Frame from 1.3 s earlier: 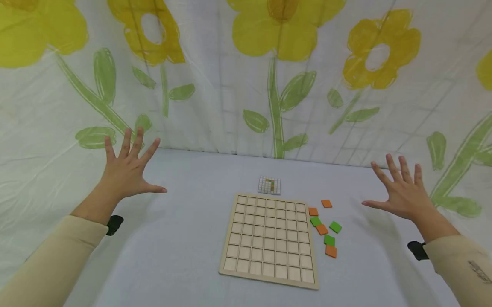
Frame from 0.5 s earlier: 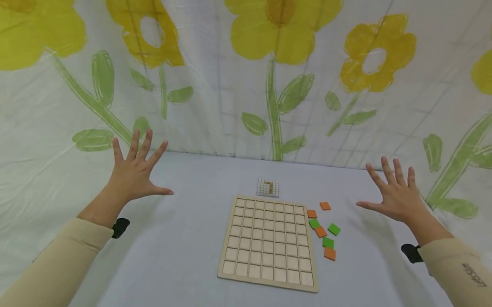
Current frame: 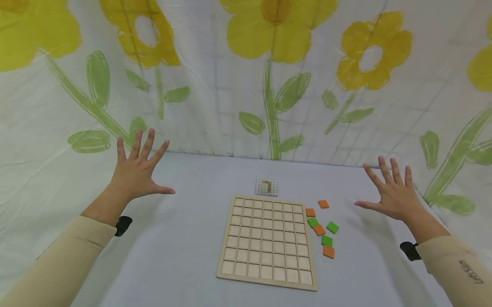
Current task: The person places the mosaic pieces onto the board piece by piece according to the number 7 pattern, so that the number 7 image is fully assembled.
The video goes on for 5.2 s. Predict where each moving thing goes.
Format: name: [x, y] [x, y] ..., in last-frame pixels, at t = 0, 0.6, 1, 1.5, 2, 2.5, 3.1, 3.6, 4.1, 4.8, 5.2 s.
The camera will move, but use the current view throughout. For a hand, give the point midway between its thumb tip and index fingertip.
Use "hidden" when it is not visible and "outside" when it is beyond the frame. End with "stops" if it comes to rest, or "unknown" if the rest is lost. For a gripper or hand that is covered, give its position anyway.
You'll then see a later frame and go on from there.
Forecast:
orange square tile: [328, 252] [328, 252] [328, 252] [328, 252] [328, 252] [328, 252] [329, 253] [329, 253] [330, 253] [313, 231] [293, 218]
left hand: [168, 167] [195, 193] [226, 208] [237, 215] [235, 227] stops

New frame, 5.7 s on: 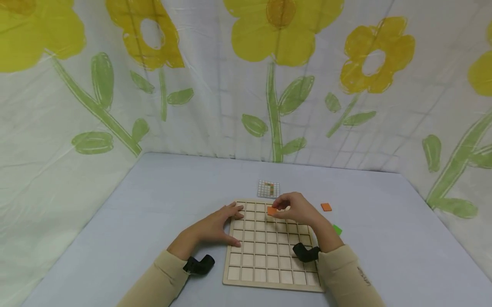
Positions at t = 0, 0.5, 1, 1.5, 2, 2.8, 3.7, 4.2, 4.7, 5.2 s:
orange square tile: [272, 211] [261, 211] [260, 215] stops
right hand: [270, 213] [258, 212] [257, 216] [257, 217] [256, 217] [255, 217] [276, 215] [305, 225] [323, 240] [326, 245]

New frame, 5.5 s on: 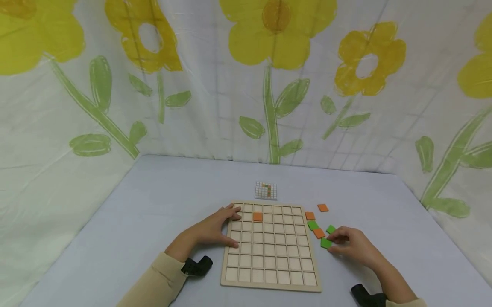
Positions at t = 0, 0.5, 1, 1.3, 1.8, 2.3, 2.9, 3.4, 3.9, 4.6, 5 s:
green square tile: [326, 244] [320, 233] [298, 221] [283, 215] [269, 215] stops
right hand: [324, 246] [317, 236] [296, 223] [282, 217] [267, 216] [266, 218] [266, 218] [265, 218] [264, 218] [281, 217] [302, 223]

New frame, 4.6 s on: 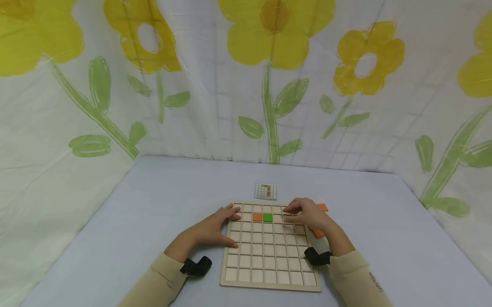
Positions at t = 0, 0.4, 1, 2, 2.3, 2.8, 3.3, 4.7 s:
orange square tile: [318, 234] [318, 234] [318, 234] [319, 233] [316, 225] [299, 219] [284, 216] [278, 218]
right hand: [281, 217] [302, 223] [314, 232] [316, 236] [312, 228] [296, 220] [281, 216] [274, 219]

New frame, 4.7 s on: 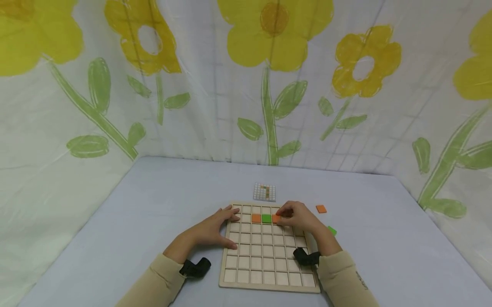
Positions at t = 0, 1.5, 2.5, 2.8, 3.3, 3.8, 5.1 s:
green square tile: [332, 231] [332, 231] [332, 231] [331, 232] [331, 231] [327, 228] [286, 223]
right hand: [273, 220] [287, 215] [328, 231] [331, 234] [329, 234] [325, 231] [284, 225]

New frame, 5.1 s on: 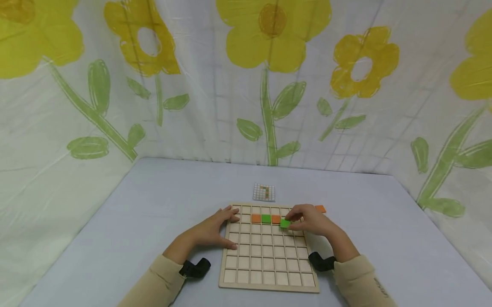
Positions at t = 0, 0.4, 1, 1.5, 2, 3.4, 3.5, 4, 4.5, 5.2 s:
green square tile: [285, 223] [278, 225] [277, 227] stops
right hand: [283, 225] [277, 226] [275, 229] [275, 230] [275, 230] [288, 218] [291, 215] [301, 213] [305, 217] [306, 216]

